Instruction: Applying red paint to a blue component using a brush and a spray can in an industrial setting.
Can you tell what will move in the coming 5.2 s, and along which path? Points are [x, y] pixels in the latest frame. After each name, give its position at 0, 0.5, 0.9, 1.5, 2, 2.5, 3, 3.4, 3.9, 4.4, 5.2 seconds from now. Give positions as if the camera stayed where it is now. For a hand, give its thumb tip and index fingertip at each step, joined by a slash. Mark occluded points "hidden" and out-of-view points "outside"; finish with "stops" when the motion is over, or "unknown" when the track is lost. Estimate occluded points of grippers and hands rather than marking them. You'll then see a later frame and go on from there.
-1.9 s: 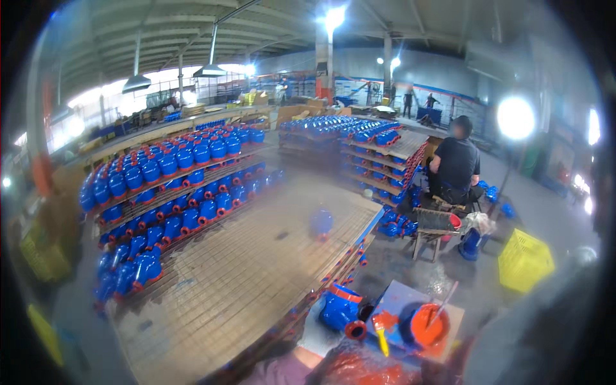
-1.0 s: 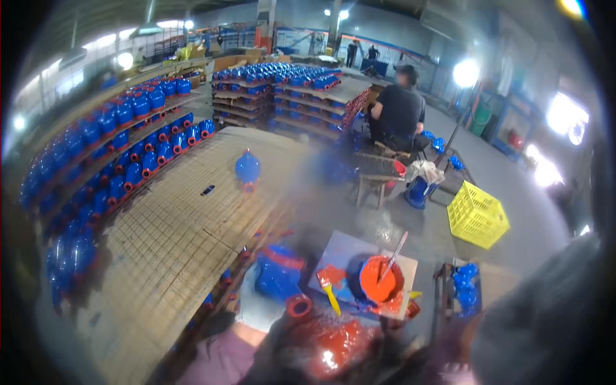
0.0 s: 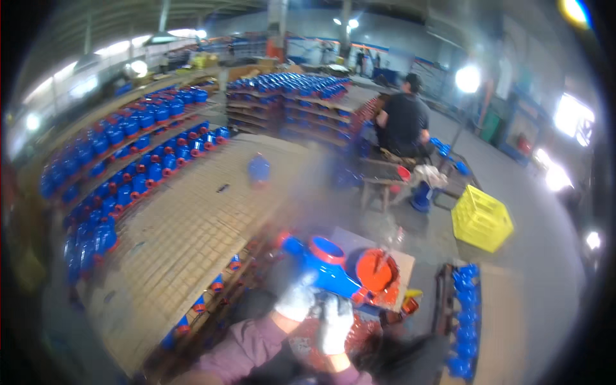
blue valve body with red rims: [323, 267] [353, 281] [351, 290] [332, 281] [320, 274] [319, 267] [303, 258] [302, 258] [341, 301] [343, 308] [331, 305]
left hand: [312, 277]/[326, 280] [336, 284]/[348, 279] [336, 293]/[355, 285] [331, 284]/[328, 272] [311, 265]/[320, 265] [313, 261]/[322, 263] [295, 250]/[304, 255] [290, 248]/[306, 258] [324, 283]/[343, 288] [321, 297]/[336, 294] [323, 312]/[330, 295]
right hand: [331, 300]/[328, 297] [363, 310]/[352, 312] [363, 311]/[345, 323] [336, 329]/[338, 314] outside unknown

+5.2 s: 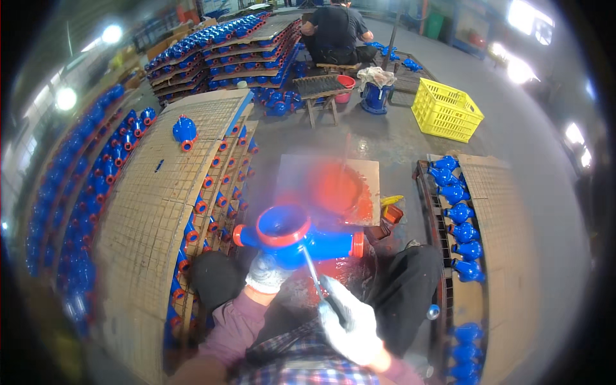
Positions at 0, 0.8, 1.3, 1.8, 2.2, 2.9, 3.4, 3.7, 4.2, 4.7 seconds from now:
blue valve body with red rims: [292, 240] [289, 260] [289, 261] [281, 251] [295, 254] [333, 264] [309, 244] [306, 264] [304, 267] [311, 275]
thin metal scraping knife: [317, 279] [314, 282] [315, 278] [314, 265] [319, 289] [348, 273] [369, 259] [351, 265] [342, 281] [345, 289]
left hand: [285, 251]/[287, 229] [280, 268]/[290, 253] [285, 270]/[281, 252] [291, 268]/[276, 241] [314, 275]/[309, 257] [312, 243]/[328, 241] [277, 227]/[300, 228] [270, 245]/[317, 240] [278, 258]/[324, 244] [295, 269]/[329, 246]
right hand: [324, 311]/[324, 286] [320, 312]/[320, 288] [326, 310]/[324, 283] [317, 292]/[320, 270] [325, 276]/[312, 274] [355, 272]/[341, 258] [377, 273]/[375, 257] [364, 281]/[357, 262] [363, 294]/[351, 277] [373, 302]/[357, 287]

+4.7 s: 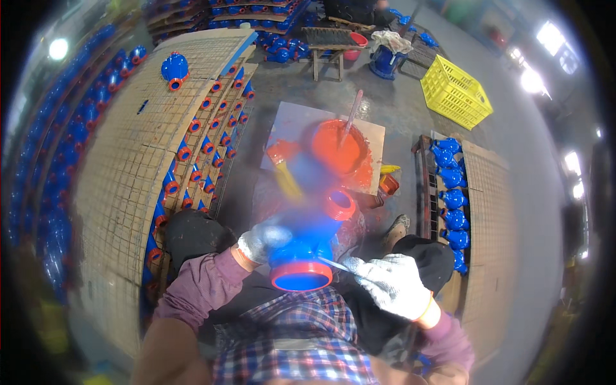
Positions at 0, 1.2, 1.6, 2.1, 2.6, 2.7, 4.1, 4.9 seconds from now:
blue valve body with red rims: [306, 248] [303, 248] [301, 242] [301, 248] [298, 241] [295, 240] [300, 250] [296, 240]
thin metal scraping knife: [340, 267] [332, 264] [332, 256] [329, 263] [327, 253] [330, 255] [327, 264] [327, 251]
left hand: [290, 242]/[328, 215] [285, 225]/[321, 214] [279, 214]/[316, 210] [275, 219]/[315, 213] [269, 210]/[309, 207] [262, 217]/[303, 208] [280, 230]/[315, 220] [268, 217]/[300, 211]
right hand: [368, 285]/[354, 267] [363, 283]/[345, 255] [362, 280]/[346, 249] [364, 280]/[339, 253] [357, 273]/[341, 241] [360, 276]/[341, 244] [360, 288]/[335, 257] [357, 277]/[339, 242]

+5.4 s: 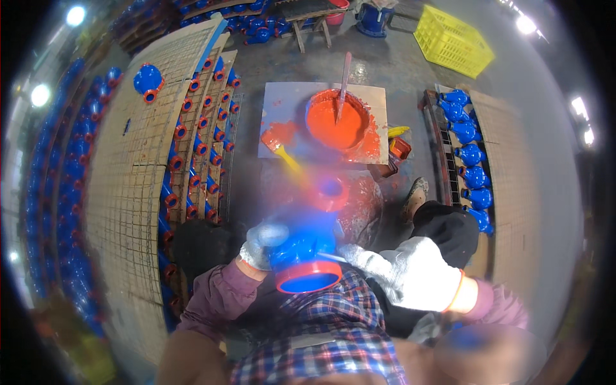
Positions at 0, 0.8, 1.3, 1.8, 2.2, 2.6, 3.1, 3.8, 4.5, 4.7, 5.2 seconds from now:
blue valve body with red rims: [309, 244] [302, 241] [304, 236] [302, 229] [299, 236] [304, 240] [302, 235] [307, 238] [304, 240] [307, 246] [307, 233]
thin metal scraping knife: [338, 258] [334, 258] [332, 249] [333, 241] [335, 251] [338, 255] [333, 250] [339, 249] [338, 257] [342, 261] [338, 242]
left hand: [277, 228]/[319, 203] [264, 229]/[318, 207] [268, 217]/[307, 209] [266, 208]/[299, 199] [258, 212]/[314, 200] [271, 223]/[323, 200] [269, 221]/[315, 203] [275, 220]/[321, 203] [268, 221]/[318, 202] [277, 227]/[323, 208] [273, 217]/[306, 199]
right hand: [379, 275]/[345, 248] [371, 272]/[339, 243] [382, 270]/[348, 240] [368, 263]/[344, 232] [368, 271]/[344, 237] [374, 270]/[345, 240] [373, 269]/[344, 236] [380, 271]/[348, 240] [375, 272]/[345, 248] [380, 275]/[346, 253] [384, 263]/[353, 232]

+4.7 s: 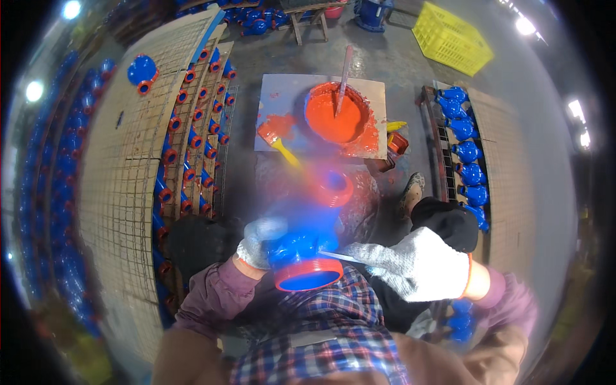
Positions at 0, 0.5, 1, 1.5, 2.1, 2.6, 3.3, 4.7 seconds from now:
blue valve body with red rims: [308, 243] [307, 228] [303, 237] [306, 240] [305, 234] [309, 246] [299, 227] [306, 228]
thin metal scraping knife: [344, 258] [340, 239] [339, 254] [343, 258] [342, 251] [341, 261] [337, 242] [376, 207]
left hand: [277, 224]/[324, 203] [272, 213]/[305, 194] [267, 222]/[317, 198] [271, 226]/[322, 198] [272, 213]/[312, 198] [277, 227]/[320, 207] [260, 204]/[301, 197] [274, 210]/[302, 181]
right hand: [382, 272]/[348, 250] [385, 260]/[355, 228] [377, 271]/[350, 248] [378, 273]/[348, 249] [374, 270]/[348, 243] [388, 277]/[355, 252] [361, 265]/[344, 241] [363, 246]/[368, 230]

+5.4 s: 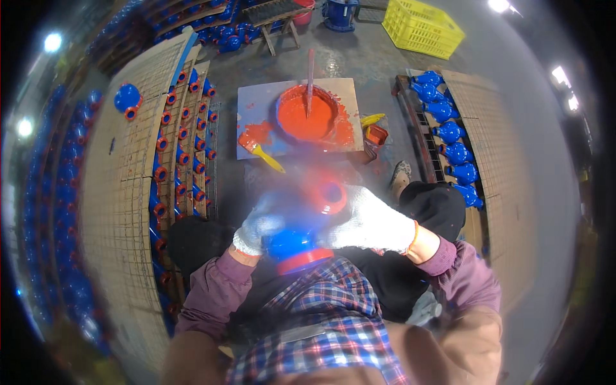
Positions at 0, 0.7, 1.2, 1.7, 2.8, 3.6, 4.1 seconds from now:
blue valve body with red rims: [301, 231] [294, 230] [297, 231] [297, 234] [294, 228] [300, 213] [268, 197]
thin metal scraping knife: [336, 220] [330, 248] [324, 243] [324, 243] [322, 242] [343, 208] [373, 192]
left hand: [267, 214]/[294, 192] [261, 216]/[292, 191] [269, 216]/[297, 197] [264, 217]/[293, 199] [259, 211]/[297, 200] [262, 204]/[286, 198] [241, 188]/[272, 182]
right hand: [323, 244]/[313, 206] [357, 265]/[336, 239] [360, 261]/[333, 235] [356, 258]/[328, 232] [357, 257]/[326, 228] [363, 234]/[350, 202] [367, 211]/[361, 202]

